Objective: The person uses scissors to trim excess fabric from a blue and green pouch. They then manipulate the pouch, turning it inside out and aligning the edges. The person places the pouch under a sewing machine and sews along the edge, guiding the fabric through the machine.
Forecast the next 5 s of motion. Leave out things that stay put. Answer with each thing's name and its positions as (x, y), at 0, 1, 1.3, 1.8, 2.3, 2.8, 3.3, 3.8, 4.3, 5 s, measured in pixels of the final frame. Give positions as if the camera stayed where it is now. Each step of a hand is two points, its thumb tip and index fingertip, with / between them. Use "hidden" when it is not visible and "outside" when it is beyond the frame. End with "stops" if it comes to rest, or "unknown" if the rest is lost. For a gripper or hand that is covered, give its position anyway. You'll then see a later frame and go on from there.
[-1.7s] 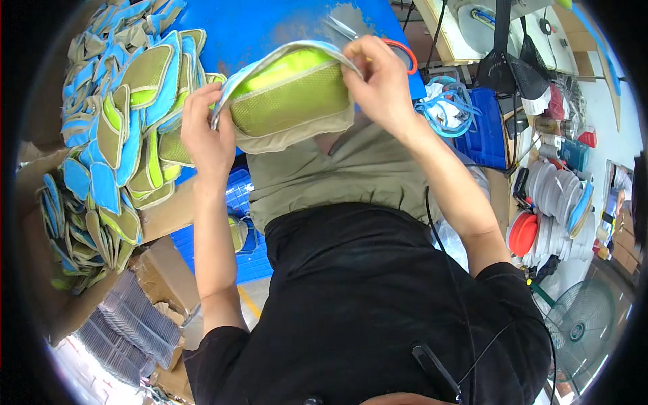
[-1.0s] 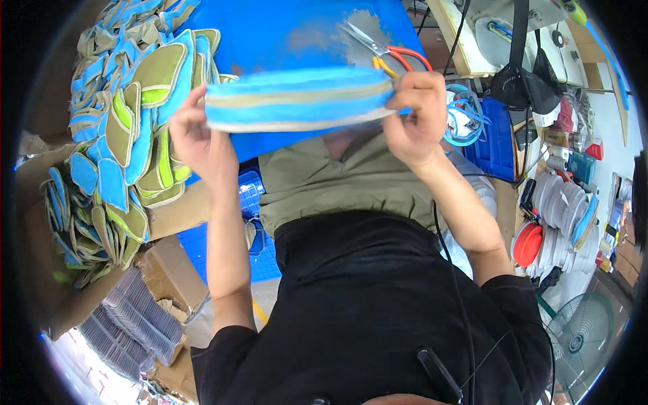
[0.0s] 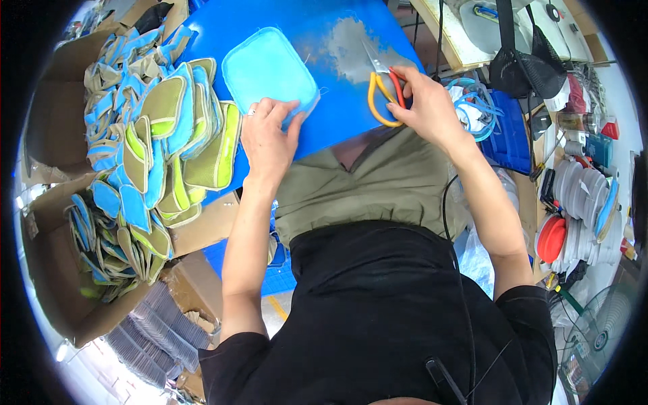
blue and khaki fabric pouch body: (269, 73) (320, 156) (317, 170) (259, 91) (279, 107) (280, 98) (284, 111) (282, 118) (279, 120) (288, 135)
scissors with red and yellow handles: (383, 81) (372, 178) (379, 192) (397, 177) (388, 173) (385, 175) (369, 190) (362, 193) (358, 190) (388, 162)
blue and green mesh pouch panel: (267, 71) (320, 156) (317, 170) (293, 127) (276, 95) (279, 91) hidden hidden hidden hidden
left hand: (300, 115)/(295, 106) (299, 107)/(300, 119) (288, 114)/(294, 132) (238, 124)/(234, 111) (289, 122)/(279, 106) (319, 123)/(301, 115) (293, 117)/(280, 125) (305, 125)/(289, 137) (306, 129)/(291, 140) (305, 143)/(292, 138)
right hand: (394, 103)/(395, 67) (403, 167)/(355, 179) (421, 185)/(366, 195) (425, 173)/(380, 164) (405, 162)/(370, 162) (404, 164)/(368, 166) (386, 186)/(346, 181) (379, 195)/(344, 189) (375, 191)/(343, 185) (382, 194)/(382, 147)

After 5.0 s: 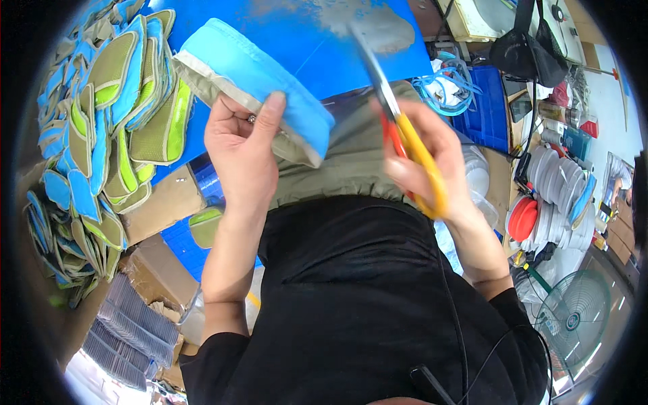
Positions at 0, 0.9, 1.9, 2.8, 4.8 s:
blue and khaki fabric pouch body: (255, 89) (306, 159) (293, 154) (293, 155) (302, 163)
scissors with red and yellow handles: (400, 127) (377, 116) (376, 193) (379, 193) (381, 184)
left hand: (278, 99)/(260, 94) (278, 136)/(285, 123) (289, 148)/(282, 135) (290, 149)/(284, 137) (272, 132)/(269, 134)
right hand: (377, 167)/(377, 108) (345, 137)/(350, 88) (388, 172)/(342, 198) (399, 163)/(342, 197) (396, 169)/(339, 180)

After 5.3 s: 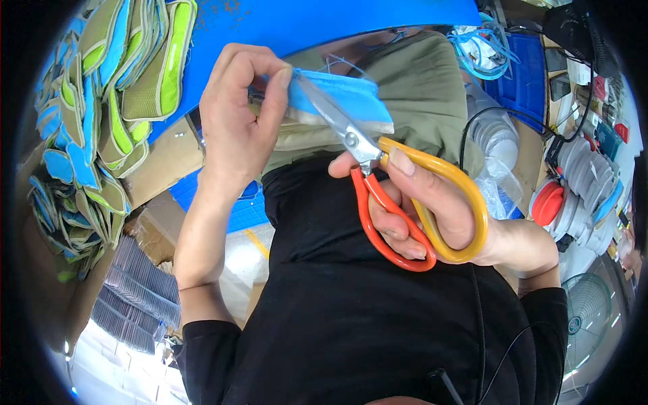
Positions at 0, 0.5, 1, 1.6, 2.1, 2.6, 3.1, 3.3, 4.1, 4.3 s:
blue and khaki fabric pouch body: (329, 109) (337, 107) (330, 95) (336, 92) (335, 88) (320, 104) (313, 99) (321, 100) (324, 90) (323, 88)
scissors with red and yellow handles: (383, 167) (378, 166) (376, 167) (369, 160) (424, 62) (390, 70) (425, 125) (393, 155) (386, 151) (380, 151)
left hand: (282, 75)/(278, 73) (283, 75)/(278, 73) (269, 64)/(267, 68) (282, 71)/(274, 73) (281, 65)/(280, 61) (297, 65)/(289, 61) (273, 58)/(267, 66) (275, 56)/(270, 65) (277, 54)/(272, 62) (269, 51)/(267, 65)
right hand: (395, 145)/(343, 180) (381, 153)/(341, 177) (379, 148)/(336, 176) (372, 134)/(332, 170) (394, 71)/(406, 30) (359, 101)/(367, 40) (449, 104)/(371, 125) (407, 131)/(351, 169) (394, 115)/(348, 167) (391, 127)/(347, 170)

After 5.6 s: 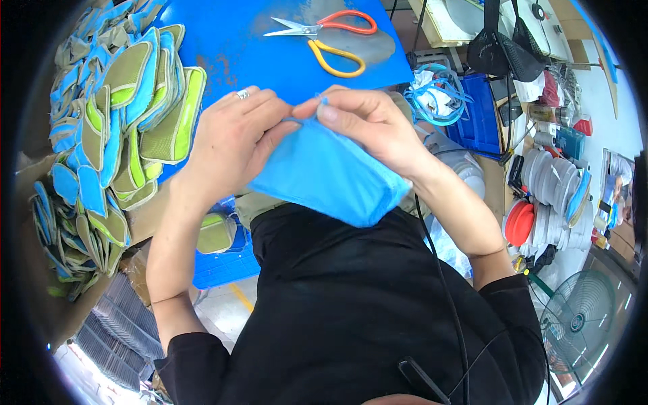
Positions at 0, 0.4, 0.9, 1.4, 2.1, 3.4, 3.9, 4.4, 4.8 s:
blue and khaki fabric pouch body: (329, 174) (316, 185) (311, 213) (325, 162) (270, 158) (297, 131) (221, 162) (296, 134) (269, 115)
long blue binding strip: (316, 109) (307, 136) (319, 136) (333, 136) (384, 101) (291, 6) (371, 99) (340, 65) (247, 156)
blue and green mesh pouch panel: (329, 174) (316, 185) (311, 213) (325, 162) (270, 158) (297, 131) (221, 162) (296, 134) (269, 115)
left hand: (284, 130)/(286, 115) (289, 138)/(283, 135) (276, 159)/(267, 152) (299, 143)/(287, 134) (236, 138)/(227, 134) (297, 96)/(293, 83) (195, 163)/(191, 161) (311, 110)/(310, 84) (283, 142)/(275, 129)
right hand: (318, 115)/(298, 115) (322, 147)/(312, 134) (291, 174)/(303, 169) (352, 106)/(365, 156) (454, 76)/(416, 104) (308, 21)/(254, 11) (461, 113)/(473, 105) (352, 80)/(384, 75) (407, 106)/(402, 82)

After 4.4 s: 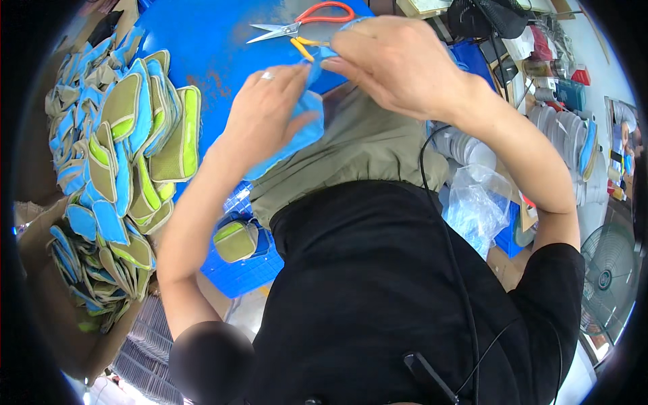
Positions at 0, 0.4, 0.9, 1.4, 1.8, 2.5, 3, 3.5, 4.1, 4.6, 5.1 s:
blue and khaki fabric pouch body: (296, 132) (266, 119) (231, 106) (237, 95) (237, 109) (300, 65) (285, 100) (260, 144) (308, 163) (289, 172) (294, 163)
long blue binding strip: (319, 59) (250, 160) (484, 70) (485, 84) (446, 80) hidden hidden hidden hidden hidden hidden
blue and green mesh pouch panel: (296, 132) (266, 119) (231, 106) (237, 95) (237, 107) (345, 74) (331, 84) (352, 99) (320, 138) (312, 152) (331, 146)
left hand: (304, 106)/(298, 82) (283, 141)/(273, 131) (161, 97)/(183, 88) (158, 110)/(179, 89) (167, 132)/(185, 110) (314, 67)/(328, 65) (291, 96)/(314, 89) (164, 180)/(176, 229) (355, 204)/(372, 185) (314, 190)/(324, 235) (287, 202)/(311, 226)
right hand: (333, 70)/(363, 59) (391, 84)/(382, 62) (531, 111)/(518, 113) (481, 108)/(479, 120) (446, 86)/(454, 77) (530, 87)/(534, 78) (337, 94)/(335, 79) (412, 97)/(423, 86) (339, 142)/(338, 133) (339, 164)/(346, 153) (348, 161)/(368, 147)

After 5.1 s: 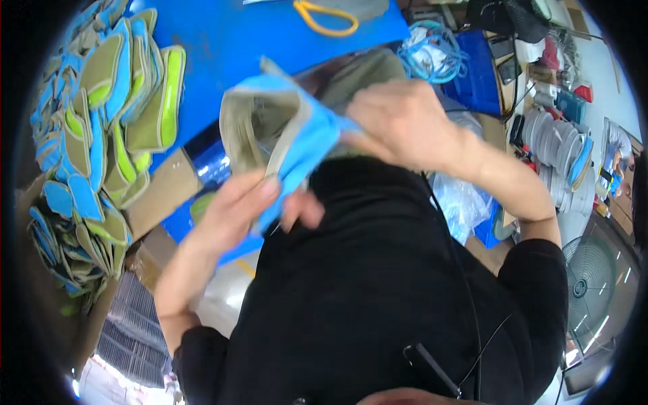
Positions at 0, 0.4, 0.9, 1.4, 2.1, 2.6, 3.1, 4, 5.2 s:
blue and khaki fabric pouch body: (286, 137) (273, 124) (236, 166) (245, 104) (247, 126) (164, 97) (169, 73) (184, 102) (216, 56)
blue and green mesh pouch panel: (329, 122) (314, 125) (395, 101) (306, 89) (290, 72) (260, 97) (228, 28) (231, 40) (231, 40)
short blue binding scrap: hidden hidden hidden hidden (311, 71) (588, 120) hidden hidden hidden
left hand: (275, 181)/(299, 209) (303, 153)/(304, 153) (129, 214)/(146, 261) (327, 141)/(283, 69) (282, 151)/(281, 107) (187, 92)/(181, 71) (212, 92)/(204, 70) (101, 100)/(113, 61) (111, 71)/(135, 40)
right hand: (346, 140)/(370, 127) (332, 137)/(349, 119) (440, 136)/(447, 136) (311, 120)/(304, 90) (307, 92)/(299, 134) (571, 133)/(555, 134) (524, 101)/(529, 97) (263, 117)/(271, 105) (324, 70)/(324, 66)

